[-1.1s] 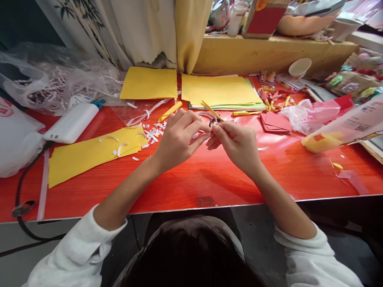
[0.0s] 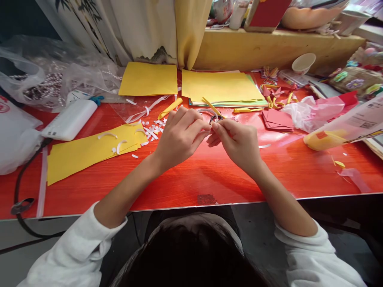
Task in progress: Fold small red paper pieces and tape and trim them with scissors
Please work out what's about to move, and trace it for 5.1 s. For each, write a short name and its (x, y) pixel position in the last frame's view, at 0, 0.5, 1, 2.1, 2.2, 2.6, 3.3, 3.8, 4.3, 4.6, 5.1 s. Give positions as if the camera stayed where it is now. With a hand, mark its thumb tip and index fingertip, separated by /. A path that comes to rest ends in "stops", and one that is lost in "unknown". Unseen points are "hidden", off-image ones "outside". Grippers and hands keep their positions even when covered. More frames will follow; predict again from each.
small folded red paper piece: (212, 129) (210, 128) (208, 121) (209, 125) (209, 124) (208, 125) stops
left hand: (210, 133)/(208, 131) (208, 130)/(206, 128) (205, 125)/(208, 123) (205, 125)/(205, 124) (206, 125)/(206, 121) (203, 127)/(205, 125) (206, 128)/(207, 128) (206, 127)/(205, 129) (206, 126)/(207, 129) (206, 129)/(207, 131) (205, 129)/(207, 133)
right hand: (213, 125)/(211, 137) (212, 126)/(208, 133) (215, 127)/(206, 122) (213, 127)/(207, 127) (214, 126)/(208, 127) (213, 127)/(207, 130) (212, 127)/(206, 131) (213, 127)/(206, 130) (214, 126)/(208, 131) stops

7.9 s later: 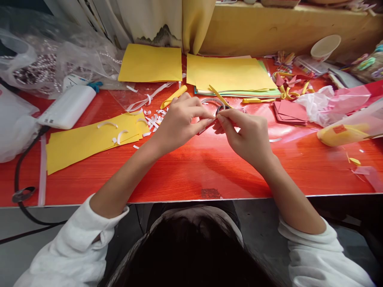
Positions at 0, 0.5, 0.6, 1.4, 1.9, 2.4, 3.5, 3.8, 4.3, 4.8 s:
small folded red paper piece: (216, 119) (216, 119) (216, 119) (216, 118) (215, 118) (215, 116) (216, 102) (218, 101) (219, 102) (213, 109)
white tape backing strip: hidden hidden hidden hidden hidden hidden (198, 94) (190, 87) (192, 108) (194, 127)
left hand: (215, 120)/(215, 124) (216, 120)/(215, 125) (215, 120)/(214, 125) (213, 121)/(215, 124) (212, 120)/(213, 125) (208, 115)/(212, 120) (189, 90)/(196, 95) (177, 87)/(179, 88) (189, 108)/(184, 112) (203, 101)/(203, 110)
right hand: (221, 118)/(215, 124) (221, 118)/(215, 123) (221, 118)/(214, 124) (221, 118)/(215, 123) (220, 119)/(214, 125) (220, 117)/(213, 121) (231, 105)/(221, 111) (233, 103)/(223, 110) (234, 102)/(225, 109) (229, 106)/(219, 112)

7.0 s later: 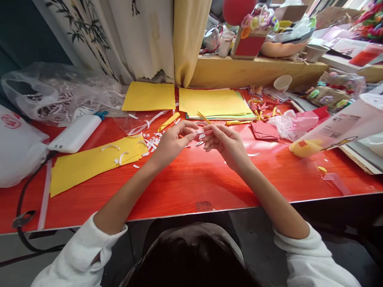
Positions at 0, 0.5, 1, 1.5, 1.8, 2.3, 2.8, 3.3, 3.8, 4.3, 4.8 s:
left hand: (199, 134)/(201, 130) (203, 139)/(206, 134) (203, 142)/(206, 139) (201, 139)/(202, 134) (199, 133)/(200, 126) (201, 136)/(201, 130) (200, 141)/(200, 137) stops
right hand: (214, 127)/(204, 129) (216, 127)/(208, 134) (216, 128)/(208, 134) (215, 133)/(207, 132) (215, 133)/(207, 130) (213, 134)/(206, 132) (213, 136)/(207, 134) (212, 136)/(207, 135) stops

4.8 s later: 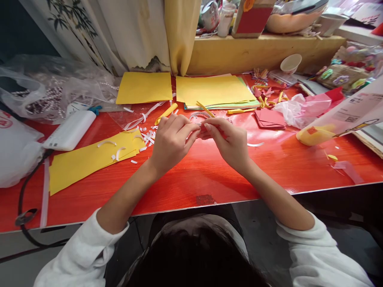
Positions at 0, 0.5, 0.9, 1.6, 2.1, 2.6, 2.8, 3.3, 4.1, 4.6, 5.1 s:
left hand: (198, 131)/(198, 129) (197, 131)/(197, 130) (196, 129)/(195, 129) (196, 131)/(194, 135) stops

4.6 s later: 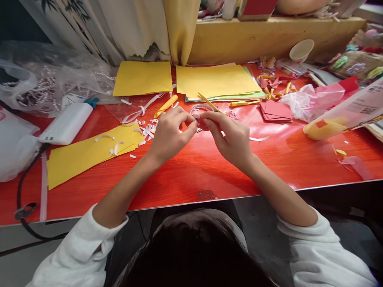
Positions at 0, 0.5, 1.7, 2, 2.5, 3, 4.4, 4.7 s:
small folded red paper piece: (200, 121) (203, 121) (208, 122) (204, 112) (206, 114) (206, 116) (203, 119) (199, 117)
left hand: (195, 122)/(195, 130) (194, 124)/(195, 130) (200, 124)/(201, 130) (194, 114)/(198, 121) (196, 122)/(200, 120) (196, 125)/(199, 124) (195, 125)/(197, 128) (194, 124)/(197, 129)
right hand: (210, 122)/(199, 117) (211, 120)/(201, 117) (218, 103)/(203, 112) (207, 114)/(200, 114) (205, 120)/(201, 124) (205, 122)/(201, 128) (202, 122)/(196, 112) (206, 115)/(198, 106)

